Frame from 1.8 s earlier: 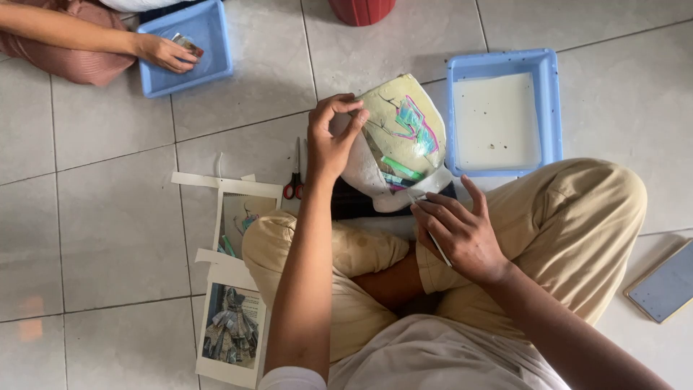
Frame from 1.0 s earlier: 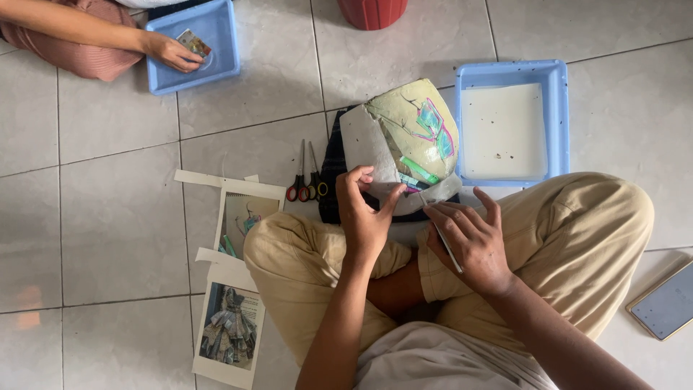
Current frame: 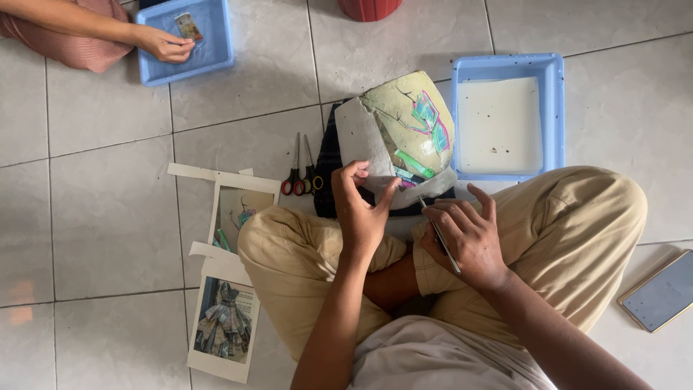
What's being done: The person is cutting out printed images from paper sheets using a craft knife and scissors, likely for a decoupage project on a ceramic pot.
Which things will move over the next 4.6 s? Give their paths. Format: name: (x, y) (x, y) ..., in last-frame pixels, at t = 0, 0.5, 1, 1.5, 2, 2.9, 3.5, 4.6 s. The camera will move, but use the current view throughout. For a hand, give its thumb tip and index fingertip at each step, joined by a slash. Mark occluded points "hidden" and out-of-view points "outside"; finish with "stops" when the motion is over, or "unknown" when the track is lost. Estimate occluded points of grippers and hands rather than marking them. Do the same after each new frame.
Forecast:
silver craft knife: (442, 239) (450, 229) (459, 221) (471, 160) (461, 41) (387, 58) (383, 60) (363, 39)
thin strip of decal film: (404, 177) (398, 175) (308, 145) (290, 145) hidden hidden hidden hidden
left hand: (399, 181)/(365, 164) (403, 183)/(389, 169) (303, 162)/(300, 157) (293, 158)/(292, 153) (315, 132)/(305, 107) (386, 124)/(364, 84) (386, 124)/(363, 110) (384, 120)/(360, 113)
right hand: (429, 224)/(424, 214) (441, 216)/(435, 201) (451, 212)/(446, 186) (458, 138)/(447, 125) (434, 33)/(424, 38) (383, 89)/(384, 98) (379, 94)/(378, 100) (362, 67)/(368, 76)

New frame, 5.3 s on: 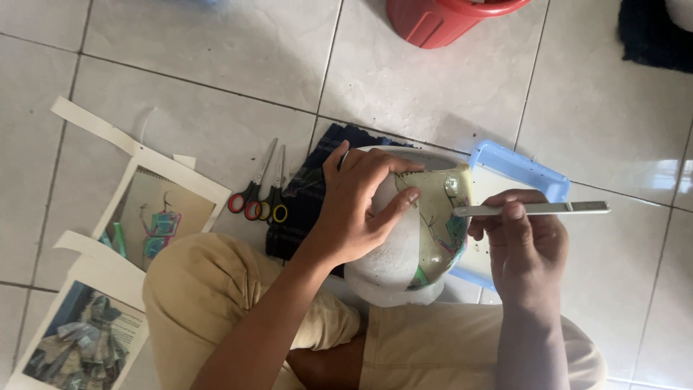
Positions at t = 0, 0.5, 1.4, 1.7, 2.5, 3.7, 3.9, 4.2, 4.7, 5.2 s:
white ceramic pot with fashion sketch decal: (408, 225) (412, 226) (406, 244) (406, 244) (346, 249) (373, 289) (372, 281) (373, 282) (380, 289) (392, 280)
silver craft knife: (533, 209) (528, 203) (566, 267) (496, 281) (431, 304) (458, 383) (459, 387) (480, 318) (449, 324) (555, 264)
left hand: (417, 192)/(416, 177) (426, 176)/(429, 170) (309, 173)/(294, 168) (293, 187)/(284, 176) (263, 207)/(270, 202) (363, 329)/(358, 302) (360, 317)/(356, 295) (376, 338)/(316, 244) (367, 333)/(324, 232) (386, 230)/(388, 172)
right hand: (514, 206)/(496, 204) (513, 199)/(492, 200) (553, 242)/(536, 224) (497, 275)/(483, 256) (415, 303)/(419, 286) (429, 365)/(421, 341) (434, 366)/(404, 340) (470, 294)/(456, 268) (443, 309)/(436, 282) (538, 234)/(516, 218)

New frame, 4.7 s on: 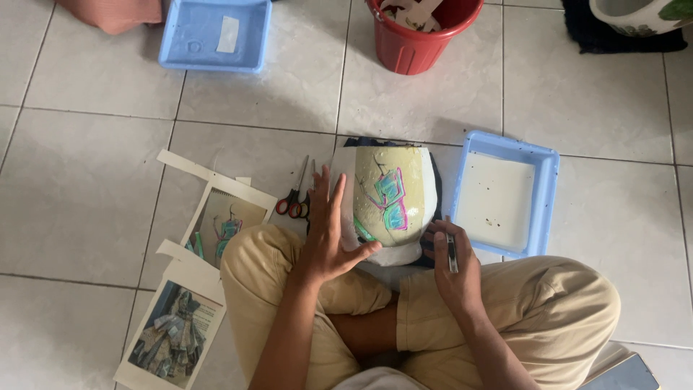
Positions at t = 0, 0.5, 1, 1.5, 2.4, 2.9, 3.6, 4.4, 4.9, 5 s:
white ceramic pot with fashion sketch decal: (383, 204) (388, 188) (383, 175) (373, 178) stops
silver craft knife: (450, 247) (502, 164) (456, 128) (433, 119) (414, 128) (414, 127) (417, 129) (424, 129) stops
left hand: (383, 250)/(342, 176) (381, 163)/(375, 124) (389, 175)/(372, 133) (375, 164)/(367, 141) (377, 166)/(366, 141) (377, 165)/(366, 141) (376, 165)/(366, 144) stops
right hand: (442, 232)/(436, 219) (481, 143)/(472, 145) (431, 119)/(425, 136) (406, 122)/(405, 128) (392, 129)/(394, 142) (393, 127)/(394, 139) (393, 129)/(394, 140) (400, 128)/(402, 141) stops

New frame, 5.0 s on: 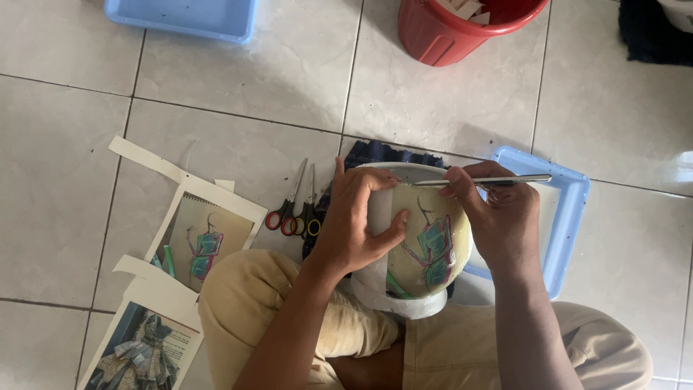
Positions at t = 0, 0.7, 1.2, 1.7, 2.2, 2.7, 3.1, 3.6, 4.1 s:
white ceramic pot with fashion sketch decal: (406, 239) (410, 238) (411, 238) (412, 236) (418, 233) (422, 232) (423, 232) (424, 230) (443, 233)
silver craft knife: (484, 180) (493, 179) (500, 178) (512, 177) (519, 177) (522, 179) (530, 181) (512, 176) (551, 183)
left hand: (407, 217)/(394, 190) (407, 216)/(395, 189) (407, 216)/(395, 189) (405, 215)/(393, 188) (402, 214)/(390, 187) (401, 212)/(387, 188) (401, 212)/(387, 187) (403, 211)/(387, 185) (439, 190)/(451, 163)
right hand: (450, 172)/(449, 187) (461, 168)/(458, 183) (472, 167)/(466, 182) (480, 165)/(472, 184) (490, 163)/(480, 183) (502, 167)/(489, 182) (515, 169)/(500, 181) (493, 168)/(478, 177) (531, 171)/(511, 179)

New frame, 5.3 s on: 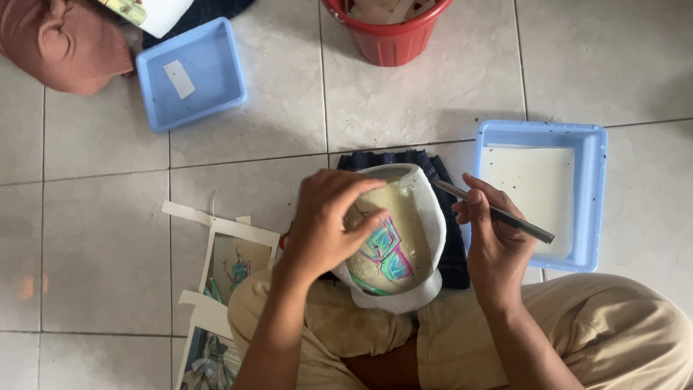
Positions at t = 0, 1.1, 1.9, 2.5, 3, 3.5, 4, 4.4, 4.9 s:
white ceramic pot with fashion sketch decal: (388, 236) (364, 250) (361, 254) (361, 256) (365, 257) (369, 254) (376, 253) (373, 259) (362, 263)
silver craft knife: (494, 211) (442, 228) (402, 238) (399, 241) (401, 246) (403, 253) (402, 251) (431, 252) (446, 268)
left hand: (384, 215)/(384, 186) (349, 193)/(367, 176) (366, 200)/(373, 177) (367, 201)/(376, 189) (370, 201)/(385, 191) (373, 205)/(383, 198) (374, 204)/(387, 201) (371, 207)/(379, 209) (361, 209)/(377, 192)
right hand: (474, 194)/(466, 178) (411, 259)/(438, 188) (401, 255)/(392, 208) (399, 257)/(385, 213) (400, 259)/(388, 218) (406, 268)/(392, 229) (412, 268)/(399, 234) (437, 263)/(434, 233) (448, 266)/(434, 234)

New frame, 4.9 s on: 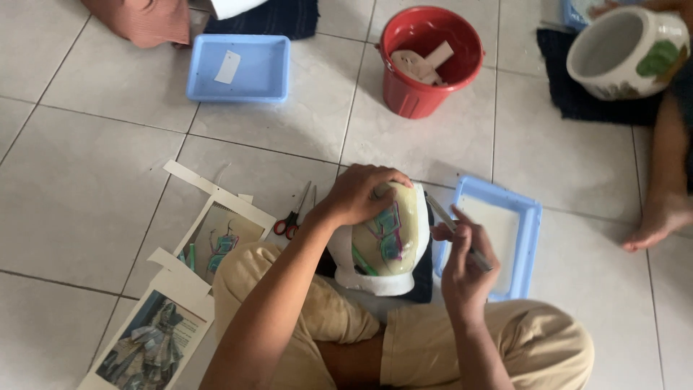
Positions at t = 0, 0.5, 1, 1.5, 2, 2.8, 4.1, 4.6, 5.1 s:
white ceramic pot with fashion sketch decal: (379, 235) (371, 233) (375, 232) (383, 231) (389, 229) (392, 218) (394, 225) (391, 228) (389, 229)
silver craft knife: (459, 233) (425, 222) (423, 225) (425, 245) (428, 263) (427, 281) (449, 238) (437, 272) (428, 272)
left hand: (392, 191)/(407, 182) (390, 190)/(403, 185) (400, 191)/(407, 188) (409, 194)/(410, 184) (411, 195)/(412, 184) (408, 176)/(407, 172) (406, 191)/(409, 188) (405, 194)/(408, 190) (405, 199)/(407, 186)
right hand: (466, 226)/(452, 212) (415, 213)/(415, 200) (415, 218)/(415, 202) (418, 240)/(417, 225) (421, 255)/(420, 244) (420, 274)/(419, 264) (416, 251)/(434, 218) (410, 275)/(425, 266) (408, 272)/(418, 268)

